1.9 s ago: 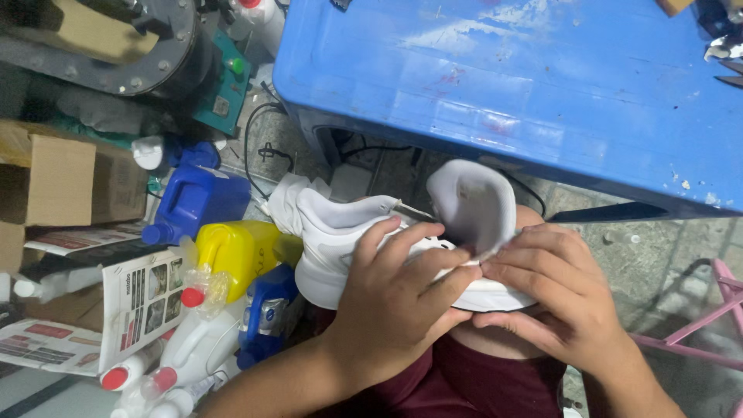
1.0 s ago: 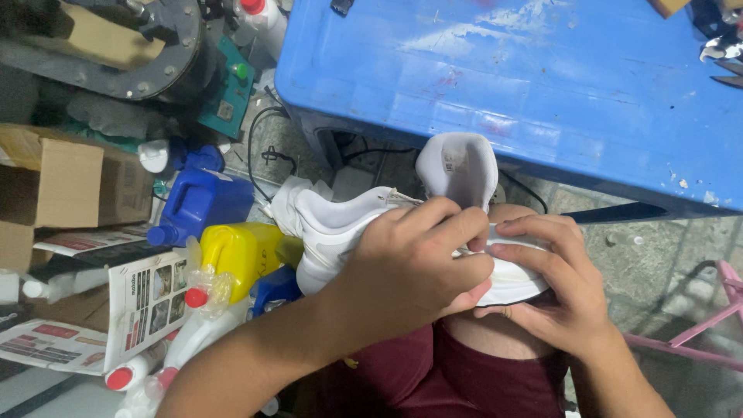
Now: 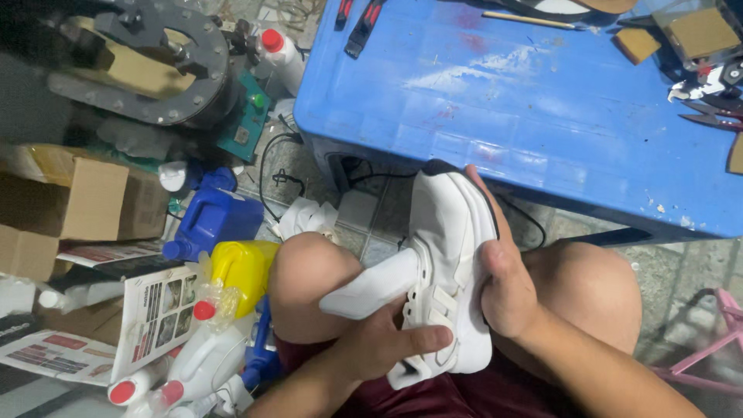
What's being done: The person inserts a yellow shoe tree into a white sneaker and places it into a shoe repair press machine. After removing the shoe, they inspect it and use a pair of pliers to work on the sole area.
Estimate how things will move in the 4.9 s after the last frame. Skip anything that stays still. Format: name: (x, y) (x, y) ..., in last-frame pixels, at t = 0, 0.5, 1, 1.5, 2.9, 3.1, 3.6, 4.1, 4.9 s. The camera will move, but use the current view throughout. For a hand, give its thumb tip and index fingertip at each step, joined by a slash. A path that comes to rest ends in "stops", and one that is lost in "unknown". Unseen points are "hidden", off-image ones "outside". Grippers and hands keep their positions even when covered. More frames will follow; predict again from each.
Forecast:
white sneaker: (447, 276) (444, 266) (445, 271) (441, 268) (427, 262) (430, 268) (458, 231) (458, 227) (414, 229)
left hand: (447, 333)/(460, 278) (439, 290)/(446, 252) (442, 300)/(459, 270) (442, 296)/(458, 262) (415, 280)/(430, 251) (411, 283)/(428, 253) (341, 252)/(334, 219) (376, 278)/(361, 222) (334, 262)/(322, 203)
right hand: (493, 241)/(469, 167) (480, 267)/(491, 181) (468, 280)/(490, 199) (472, 278)/(485, 197) (474, 258)/(469, 180) (463, 268)/(455, 204) (514, 258)/(499, 205) (502, 269)/(496, 225) (535, 262)/(526, 169)

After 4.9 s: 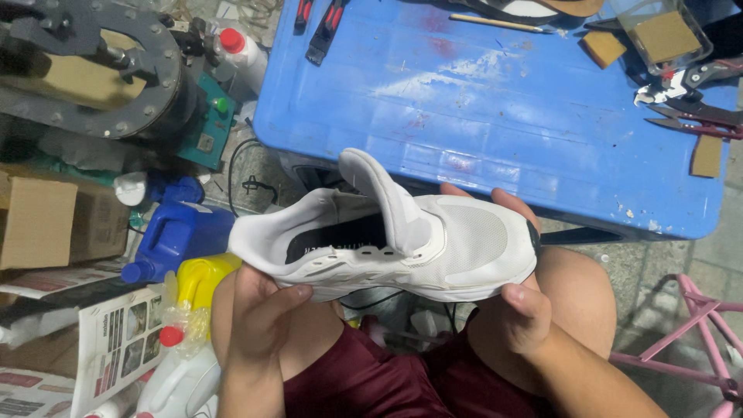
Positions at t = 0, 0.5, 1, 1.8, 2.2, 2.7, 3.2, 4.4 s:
white sneaker: (389, 250) (402, 243) (443, 227) (451, 205) (477, 204) (488, 206) (458, 201) (444, 238)
left hand: (307, 287)/(292, 221) (317, 300)/(283, 217) (362, 292)/(332, 217) (434, 295)/(346, 252) (454, 321)/(407, 268) (432, 325)/(415, 274) (411, 272)/(409, 212) (391, 280)/(406, 237)
right hand: (513, 287)/(500, 183) (525, 261)/(506, 180) (567, 222)/(525, 172) (532, 249)/(482, 215) (513, 257)/(471, 238) (506, 286)/(485, 225) (540, 258)/(481, 208) (525, 273)/(542, 198)

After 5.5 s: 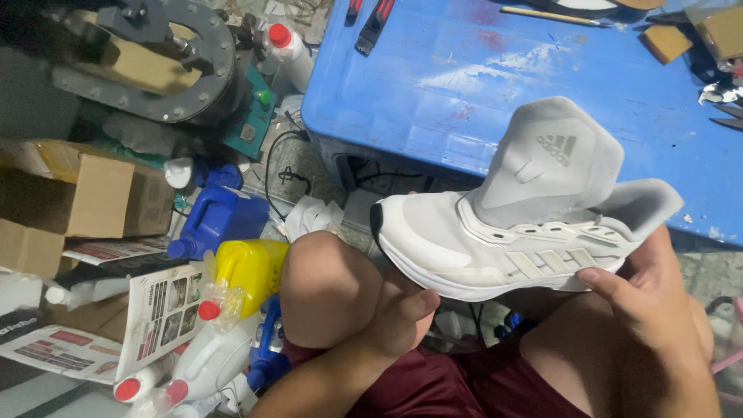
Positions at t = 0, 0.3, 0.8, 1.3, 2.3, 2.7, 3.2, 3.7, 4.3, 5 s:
white sneaker: (522, 244) (532, 248) (480, 258) (467, 260) (457, 278) (451, 294) (463, 285) (454, 273) (468, 295) (469, 323)
red-handled thread snips: (730, 117) (730, 117) (730, 117) (730, 117) (730, 117) (730, 117) (730, 117) (730, 117) outside (631, 291)
left hand: (437, 293)/(451, 237) (447, 309)/(422, 211) (464, 316)/(424, 207) (455, 318)/(421, 210) (446, 291)/(446, 213) (446, 282)/(448, 258) (449, 277)/(444, 264) (474, 260)/(472, 195) (493, 295)/(514, 224) (502, 321)/(526, 267)
right hand: (584, 274)/(614, 203) (599, 277)/(620, 201) (491, 301)/(508, 271) (467, 292)/(484, 263) (488, 298)/(510, 200) (492, 298)/(506, 243) (478, 290)/(494, 240) (682, 166)/(681, 145) outside (571, 299)/(603, 280)

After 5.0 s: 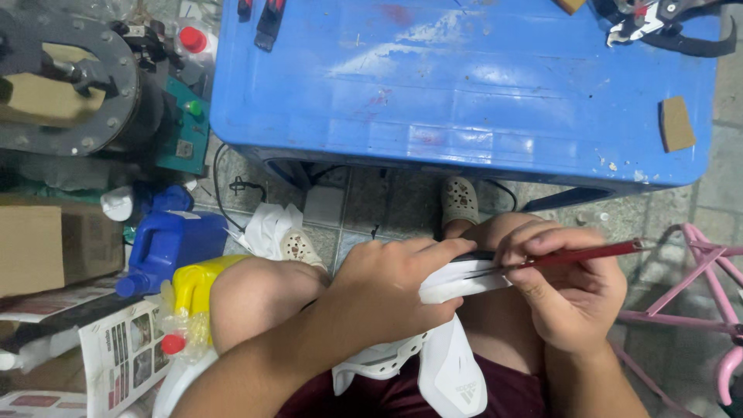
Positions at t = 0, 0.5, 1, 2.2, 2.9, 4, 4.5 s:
red-handled thread snips: (557, 257) (546, 255) (538, 273) (590, 279) (564, 217) (540, 245) (543, 242)
left hand: (456, 305)/(470, 246) (456, 305)/(468, 246) (455, 308)/(470, 246) (471, 301)/(475, 250) (454, 271)/(437, 276) (459, 305)/(468, 245) (458, 306)/(468, 244)
right hand: (516, 270)/(541, 246) (504, 274)/(528, 248) (494, 279)/(520, 261) (561, 280)/(579, 260) (546, 220)/(551, 198) (508, 269)/(520, 265) (516, 264)/(525, 260)

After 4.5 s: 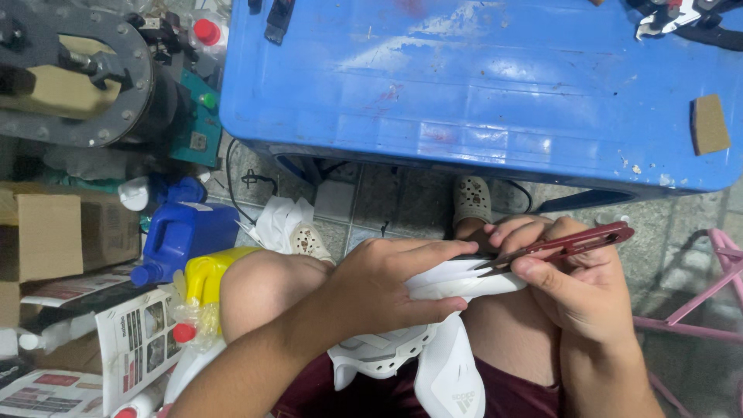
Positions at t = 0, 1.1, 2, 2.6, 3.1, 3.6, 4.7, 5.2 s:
white sneaker: (420, 316) (418, 317) (420, 315) (422, 316) (422, 316) (432, 315) (513, 181) (517, 207)
red-handled thread snips: (555, 248) (549, 247) (562, 253) (556, 251) (554, 250) (610, 254) hidden (587, 108)
left hand: (462, 310)/(475, 248) (464, 311)/(474, 248) (465, 310)/(473, 249) (466, 309)/(474, 248) (466, 309)/(474, 249) (461, 323)/(468, 240) (405, 228)/(331, 129) (436, 282)/(430, 212)
right hand: (526, 269)/(536, 266) (519, 267)/(529, 267) (526, 269)/(539, 272) (517, 270)/(531, 271) (516, 266)/(528, 269) (573, 258)/(590, 246) (615, 199)/(623, 112) (631, 189)/(608, 129)

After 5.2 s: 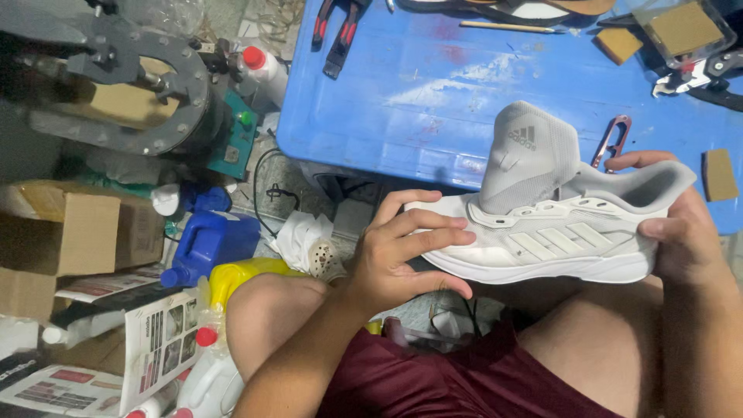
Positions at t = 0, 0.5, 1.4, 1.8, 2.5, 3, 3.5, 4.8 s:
white sneaker: (543, 236) (546, 241) (546, 279) (491, 372) (518, 350) (539, 353) (508, 390) (485, 409)
left hand: (470, 300)/(470, 235) (473, 309)/(472, 255) (450, 343)/(388, 240) outside/(427, 365) (499, 397)/(520, 369) (479, 368)/(455, 319) (472, 342)/(468, 292) (479, 357)/(488, 308)
right hand: (648, 226)/(626, 170) (641, 229)/(613, 180) (619, 325)/(650, 226) (537, 402)/(600, 367) outside/(568, 393) (594, 402)/(604, 394) (629, 414)/(642, 383) (509, 343)/(517, 317)

